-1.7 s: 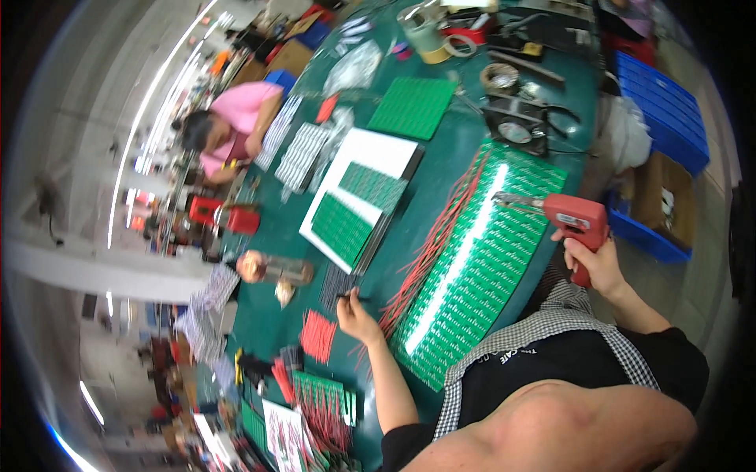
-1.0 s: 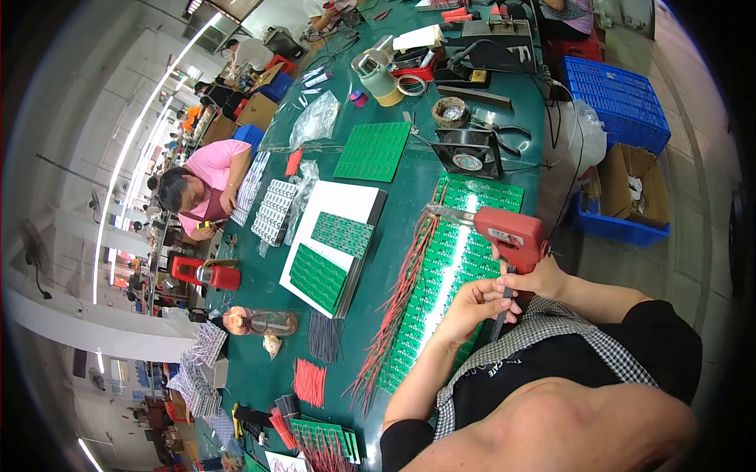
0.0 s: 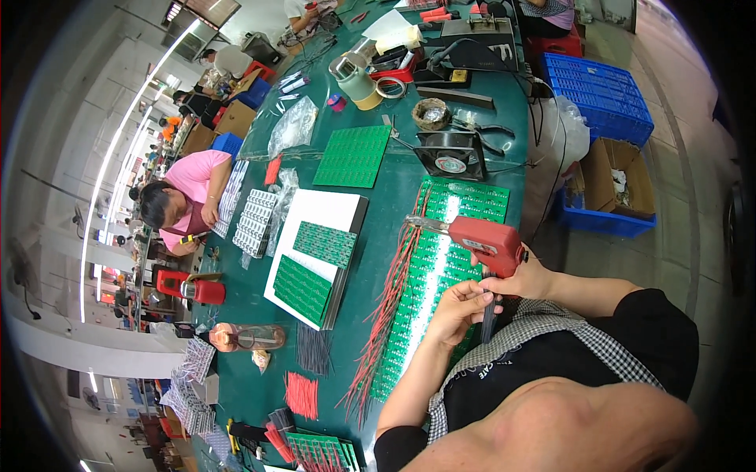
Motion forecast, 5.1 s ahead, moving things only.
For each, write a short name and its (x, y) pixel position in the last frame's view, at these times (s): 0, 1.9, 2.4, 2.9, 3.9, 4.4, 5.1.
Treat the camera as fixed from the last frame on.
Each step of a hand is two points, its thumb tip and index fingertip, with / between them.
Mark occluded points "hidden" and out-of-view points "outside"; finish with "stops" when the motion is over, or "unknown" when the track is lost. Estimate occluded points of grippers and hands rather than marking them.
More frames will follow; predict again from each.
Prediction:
red soldering gun: (483, 238) (490, 242) (508, 255) (515, 196) (487, 223) (492, 239) (487, 244)
bundle of black wires: (489, 312) (493, 313) (481, 302) (443, 299) (383, 293) (410, 291) (410, 289)
left hand: (487, 294)/(486, 291) (498, 290)/(505, 287) (490, 286)/(495, 284) (386, 268)/(386, 259) (390, 289)/(386, 283) (414, 287)/(410, 286) (412, 285)/(409, 285)
right hand: (486, 285)/(476, 243) (495, 285)/(479, 227) (518, 265)/(490, 234) (519, 234)/(504, 207) (489, 247)/(479, 231) (493, 262)/(483, 249) (487, 268)/(482, 260)

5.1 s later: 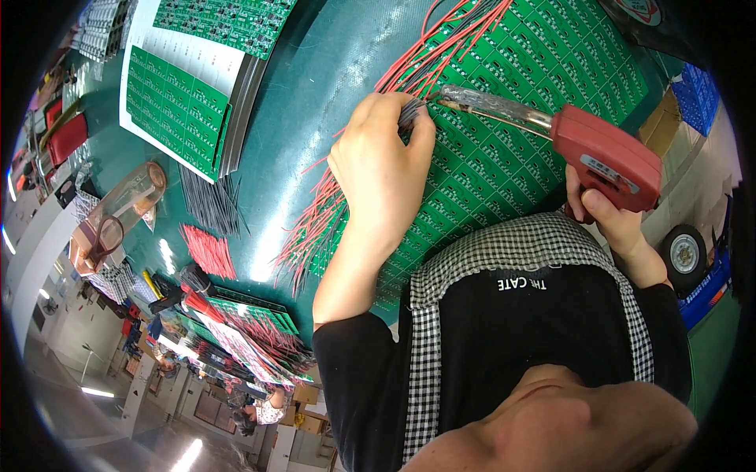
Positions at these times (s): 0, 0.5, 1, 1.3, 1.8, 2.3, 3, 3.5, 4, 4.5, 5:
red soldering gun: (604, 156) (608, 155) hidden hidden (673, 105) (609, 133) (651, 145) (666, 132) (616, 154) (620, 160) (610, 167)
bundle of black wires: (408, 117) (408, 114) (411, 110) (399, 109) (548, 178) (553, 232) (553, 209) (306, 46) (426, 105) (424, 115) (420, 115)
left hand: (413, 111)/(406, 107) (412, 111)/(405, 107) (422, 102)/(411, 98) (414, 102)/(406, 104) (585, 158)/(577, 189) (598, 205)/(587, 225) (580, 196)/(576, 192) (347, 55)/(344, 37) (424, 126)/(432, 96) (424, 130)/(431, 99) (420, 132)/(427, 102)

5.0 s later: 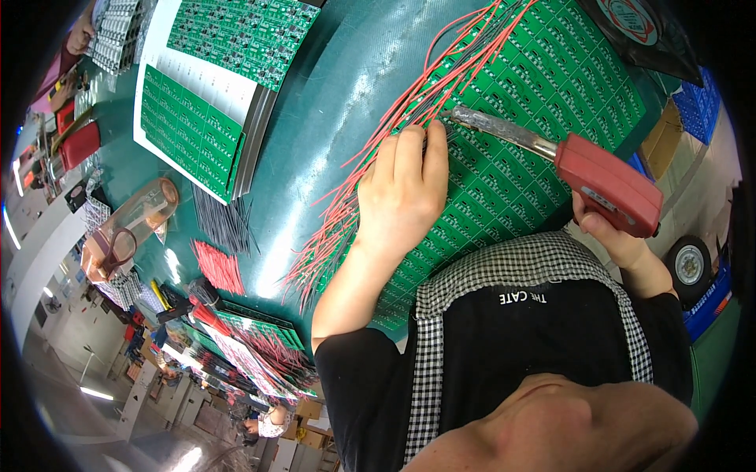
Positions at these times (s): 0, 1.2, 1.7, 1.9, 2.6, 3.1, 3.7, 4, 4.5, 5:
red soldering gun: (607, 184) (623, 185) (622, 182) (619, 179) (607, 194) (614, 194) (625, 181) (622, 181) (625, 182) (639, 173)
bundle of black wires: (425, 139) hidden (443, 164) (348, 211) (350, 204) (451, 139) (468, 126) (467, 126) (467, 125) hidden
left hand: (426, 155)/(432, 126) (406, 184)/(410, 152) (418, 186)/(423, 155) (427, 164)/(431, 134) (423, 158)/(427, 129) (424, 158)/(428, 128) (441, 139)/(450, 110) (440, 137)/(445, 110) (442, 138)/(447, 108) (455, 130)/(461, 101)
right hand: (578, 223)/(574, 188) (597, 227)/(584, 180) (596, 221)/(585, 177) (595, 219)/(583, 178) (575, 226)/(572, 176) (581, 230)/(577, 166) (595, 220)/(589, 174) (590, 220)/(585, 179) (594, 223)/(587, 157) (614, 211)/(605, 158)

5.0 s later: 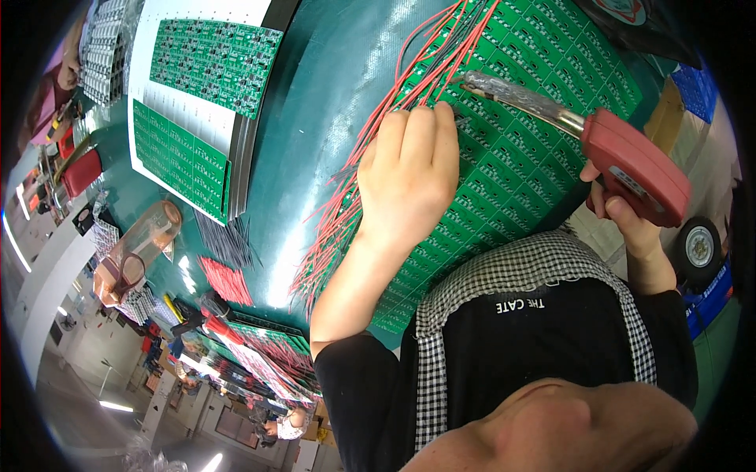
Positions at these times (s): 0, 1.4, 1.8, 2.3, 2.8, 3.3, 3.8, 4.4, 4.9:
red soldering gun: (634, 166) (627, 167) (656, 157) (641, 156) (628, 155) (663, 144) (648, 142) (640, 140) (647, 141)
bundle of black wires: hidden (348, 170) (346, 167) (364, 143) (364, 147) (363, 144) (378, 116) stops
left hand: (435, 137)/(437, 107) (433, 127)/(434, 97) (433, 127)/(435, 94) (450, 110)/(452, 76) (449, 110)/(449, 77) (445, 108)/(458, 75) (453, 94)/(470, 62) stops
right hand: (608, 208)/(597, 152) (603, 208)/(587, 155) (637, 194)/(619, 134) (619, 196)/(608, 143) (604, 193)/(597, 145) (643, 179)/(629, 123) (629, 178)/(617, 129) (622, 179)/(611, 142) (629, 178)/(621, 121)

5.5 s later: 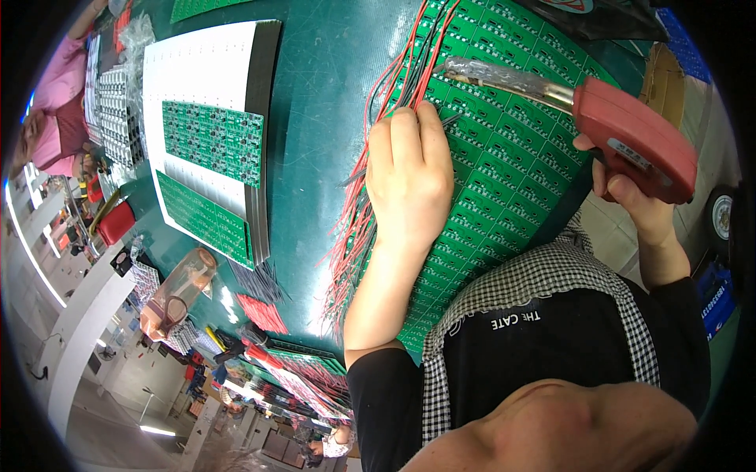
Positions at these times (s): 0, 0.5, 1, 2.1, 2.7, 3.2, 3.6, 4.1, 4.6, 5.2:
red soldering gun: (633, 138) (628, 125) (616, 124) (634, 120) (621, 120) (612, 122) (614, 120) (624, 114) (629, 112) (622, 101)
bundle of black wires: (357, 176) (358, 157) (364, 147) (370, 152) (368, 140) (364, 144) (362, 142) (361, 143) (360, 142) (362, 121)
left hand: (418, 137)/(425, 102) (425, 121)/(432, 90) (427, 120)/(433, 86) (435, 114)/(430, 84) (430, 114)/(437, 86) (425, 115)/(431, 87) (425, 116)/(431, 87) (423, 116)/(429, 88) (422, 115)/(428, 87) (437, 97)/(435, 66)
right hand: (611, 188)/(594, 124) (609, 162)/(598, 121) (599, 165)/(591, 117) (620, 163)/(609, 104) (607, 161)/(593, 113) (599, 164)/(585, 106) (600, 161)/(586, 109) (611, 155)/(594, 97) (619, 152)/(597, 97) (608, 137)/(593, 98)

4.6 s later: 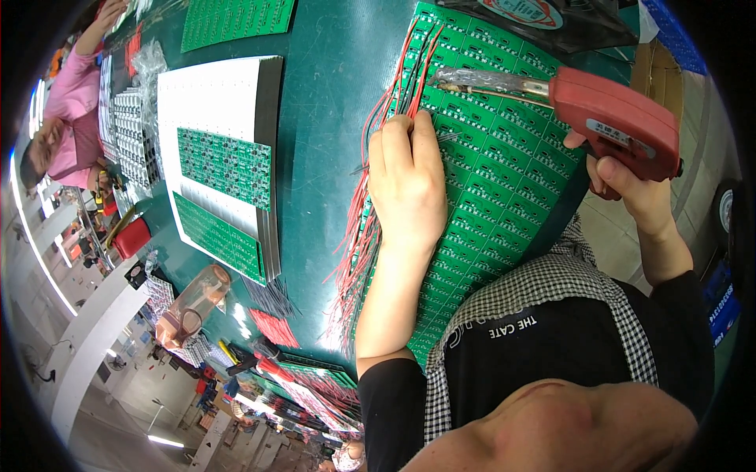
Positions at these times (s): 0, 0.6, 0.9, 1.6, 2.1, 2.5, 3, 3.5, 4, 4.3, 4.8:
red soldering gun: (613, 122) (606, 112) (603, 113) (612, 114) (613, 109) (610, 106) (607, 108) (613, 107) (607, 110) (618, 110) (610, 103)
bundle of black wires: (360, 169) (361, 149) (363, 147) hidden hidden hidden (357, 119) (357, 115) (356, 114) hidden hidden
left hand: (417, 141)/(420, 114) (429, 123)/(425, 94) (426, 123)/(422, 94) unknown
right hand: (603, 163)/(582, 110) (593, 150)/(578, 111) (588, 154)/(582, 128) (597, 154)/(584, 105) (601, 146)/(584, 105) (597, 140)/(582, 102) (593, 145)/(588, 120) (602, 146)/(587, 98) (595, 149)/(579, 107) (604, 148)/(588, 101) (593, 143)/(590, 98)

